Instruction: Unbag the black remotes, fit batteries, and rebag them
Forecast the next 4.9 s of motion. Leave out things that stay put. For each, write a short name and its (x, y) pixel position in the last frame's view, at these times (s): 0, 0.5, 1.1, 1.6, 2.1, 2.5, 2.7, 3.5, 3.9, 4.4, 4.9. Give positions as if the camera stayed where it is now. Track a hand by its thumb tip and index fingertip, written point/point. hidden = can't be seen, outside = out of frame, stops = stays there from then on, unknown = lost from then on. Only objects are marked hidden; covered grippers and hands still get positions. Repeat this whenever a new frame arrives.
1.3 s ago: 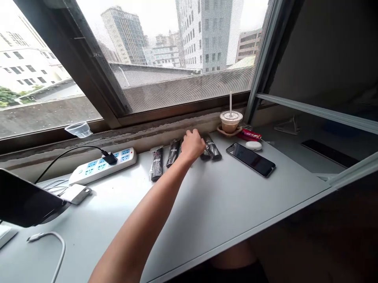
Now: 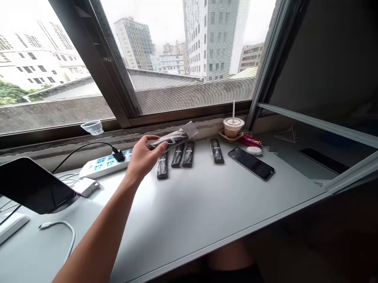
black remote control: (168, 141) (165, 159) (168, 165) (160, 165) (171, 175) (174, 178) (176, 179) (210, 152) (201, 153) (192, 159) (187, 171)
clear plastic bag: (174, 138) (168, 160) (169, 166) (149, 161) (167, 174) (171, 176) (171, 178) (169, 179) (182, 188) stops
dark battery cover: hidden hidden hidden hidden hidden hidden hidden hidden hidden (206, 157) (200, 167)
left hand: (169, 143)/(161, 139) (153, 150)/(150, 152) (143, 145)/(148, 144) (124, 144)/(129, 142) (172, 182)/(179, 166) (176, 185)/(180, 172) (179, 186)/(182, 173) (166, 185)/(169, 177) (179, 191)/(182, 178) (188, 198)/(189, 178) (181, 178)/(190, 166)

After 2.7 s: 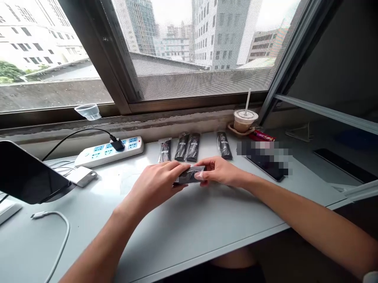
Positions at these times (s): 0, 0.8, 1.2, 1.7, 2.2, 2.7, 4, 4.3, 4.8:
black remote control: (180, 175) (221, 147) (211, 147) (199, 153) (194, 167) (182, 163) (173, 162) stops
clear plastic bag: (179, 176) (175, 176) (191, 188) stops
dark battery cover: hidden hidden hidden (215, 152) (209, 164) (199, 160) (204, 157) stops
left hand: (183, 182)/(187, 167) (169, 180)/(172, 171) (182, 188)/(187, 173) (194, 196)/(195, 174) (186, 174)/(198, 162) (174, 170)/(179, 155) (167, 170)/(172, 156) stops
right hand: (194, 177)/(190, 171) (224, 134)/(225, 136) (206, 159)/(205, 153) (203, 159)/(205, 153) (198, 171)/(195, 164) (203, 164)/(202, 158) (211, 165)/(201, 151) stops

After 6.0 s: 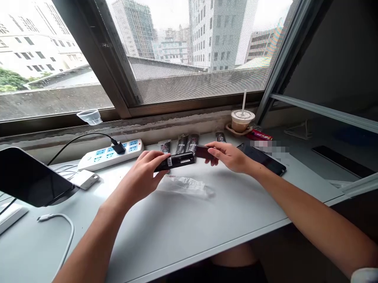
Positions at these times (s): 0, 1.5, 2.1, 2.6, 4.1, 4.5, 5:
black remote control: (174, 162) (213, 139) (209, 153) (205, 154) (202, 228) (200, 223) (199, 209)
clear plastic bag: (188, 187) (193, 189) (182, 181) (179, 234) (202, 229) (201, 223) (199, 205)
dark battery cover: (204, 153) (212, 125) (214, 140) (211, 142) hidden hidden hidden
left hand: (167, 169)/(173, 155) (187, 197)/(196, 174) (188, 187)/(194, 166) (199, 189)/(201, 165) (195, 167)/(191, 163) (191, 164)/(186, 159) (192, 170)/(191, 171)
right hand: (208, 151)/(201, 152) (215, 141)/(216, 124) (207, 154)/(218, 131) (201, 166)/(221, 132) (198, 174)/(202, 176) (198, 170)/(197, 168) (199, 170)/(192, 167)

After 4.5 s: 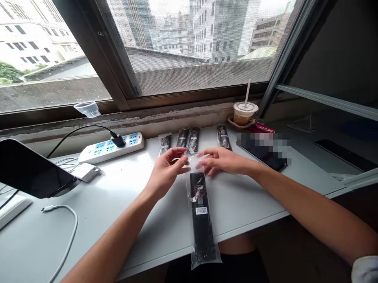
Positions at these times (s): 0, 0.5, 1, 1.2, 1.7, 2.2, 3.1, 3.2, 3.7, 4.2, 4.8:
black remote control: (201, 214) (200, 201) (203, 194) (200, 183) (214, 140) (212, 141) (213, 134) stops
clear plastic bag: (202, 214) (200, 197) (203, 192) (200, 181) (214, 140) (212, 141) (213, 134) stops
black remote control: (193, 140) (193, 140) (193, 140) (193, 140) (193, 140) (199, 144) (186, 121) (203, 125) (186, 137) (192, 151) (206, 148)
clear plastic bag: (193, 140) (193, 140) (193, 140) (193, 140) (193, 140) (199, 144) (192, 126) (201, 127) (177, 133) (175, 148) (167, 166)
left hand: (192, 157)/(187, 152) (193, 163)/(192, 164) (198, 164)/(194, 164) (202, 163)/(194, 157) (213, 132)/(209, 126) (202, 144)/(196, 137) (170, 108)/(163, 101) (172, 106)/(168, 105) (143, 112)/(144, 113) (165, 145)/(158, 125) (164, 172)/(173, 166)
right hand: (199, 162)/(198, 161) (200, 162)/(193, 160) (201, 164)/(201, 162) (202, 154)/(201, 151) (210, 141)/(209, 139) (210, 143)/(208, 142) (212, 136)/(204, 141) (212, 139)/(202, 143) (207, 153)/(197, 147) (203, 155)/(196, 150) (212, 140)/(213, 140)

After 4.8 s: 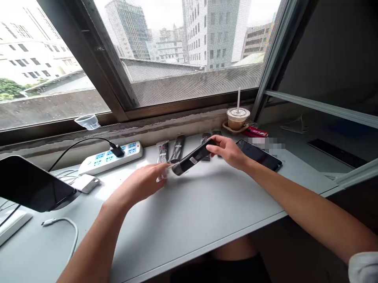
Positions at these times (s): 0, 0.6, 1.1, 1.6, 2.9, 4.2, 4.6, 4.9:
black remote control: (193, 158) (204, 179) (199, 190) (187, 172) (178, 168) (169, 168) stops
clear plastic bag: (164, 175) (167, 202) stops
dark battery cover: hidden hidden (215, 194) (204, 165) (196, 162) (201, 161) stops
left hand: (162, 179)/(171, 173) (185, 187)/(186, 168) (190, 192)/(199, 179) (181, 179)/(194, 166) (172, 174)/(179, 162) (165, 174)/(172, 162) stops
right hand: (206, 147)/(207, 147) (198, 168)/(190, 156) (214, 205)/(214, 188) (199, 174)/(201, 167) (203, 168)/(198, 158) (208, 166)/(198, 154) stops

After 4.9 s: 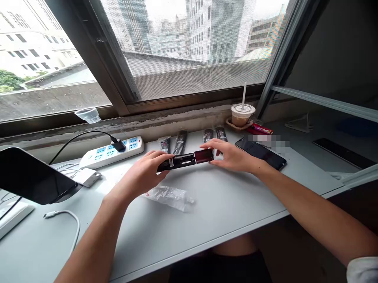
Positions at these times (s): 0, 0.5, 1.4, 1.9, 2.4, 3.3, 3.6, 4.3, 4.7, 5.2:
black remote control: (175, 162) (174, 161) (195, 167) (197, 166) (208, 136) (204, 153) (201, 152) (196, 177) (197, 179) (198, 218)
clear plastic bag: (170, 197) (170, 197) (170, 197) (170, 197) (170, 197) (174, 180) (177, 181) (190, 233) (196, 225) (197, 225)
dark battery cover: (204, 156) (202, 154) (204, 164) (203, 163) (222, 149) (212, 140) (211, 140) (198, 156) (198, 158) hidden
left hand: (168, 169)/(175, 157) (166, 168)/(173, 156) (184, 174)/(198, 163) (186, 175)/(200, 165) (185, 198)/(192, 169) (182, 187)/(187, 166) (190, 184)/(190, 162) (193, 165)/(193, 166) (195, 164)/(190, 174) (196, 162)/(193, 170)
right hand: (212, 162)/(199, 148) (208, 158)/(200, 150) (202, 156)/(199, 160) (202, 158)/(195, 154) (214, 140)/(215, 140) (203, 156)/(212, 131) (201, 157)/(214, 130) (199, 165)/(194, 146) (200, 164)/(195, 148) (200, 169)/(202, 172)

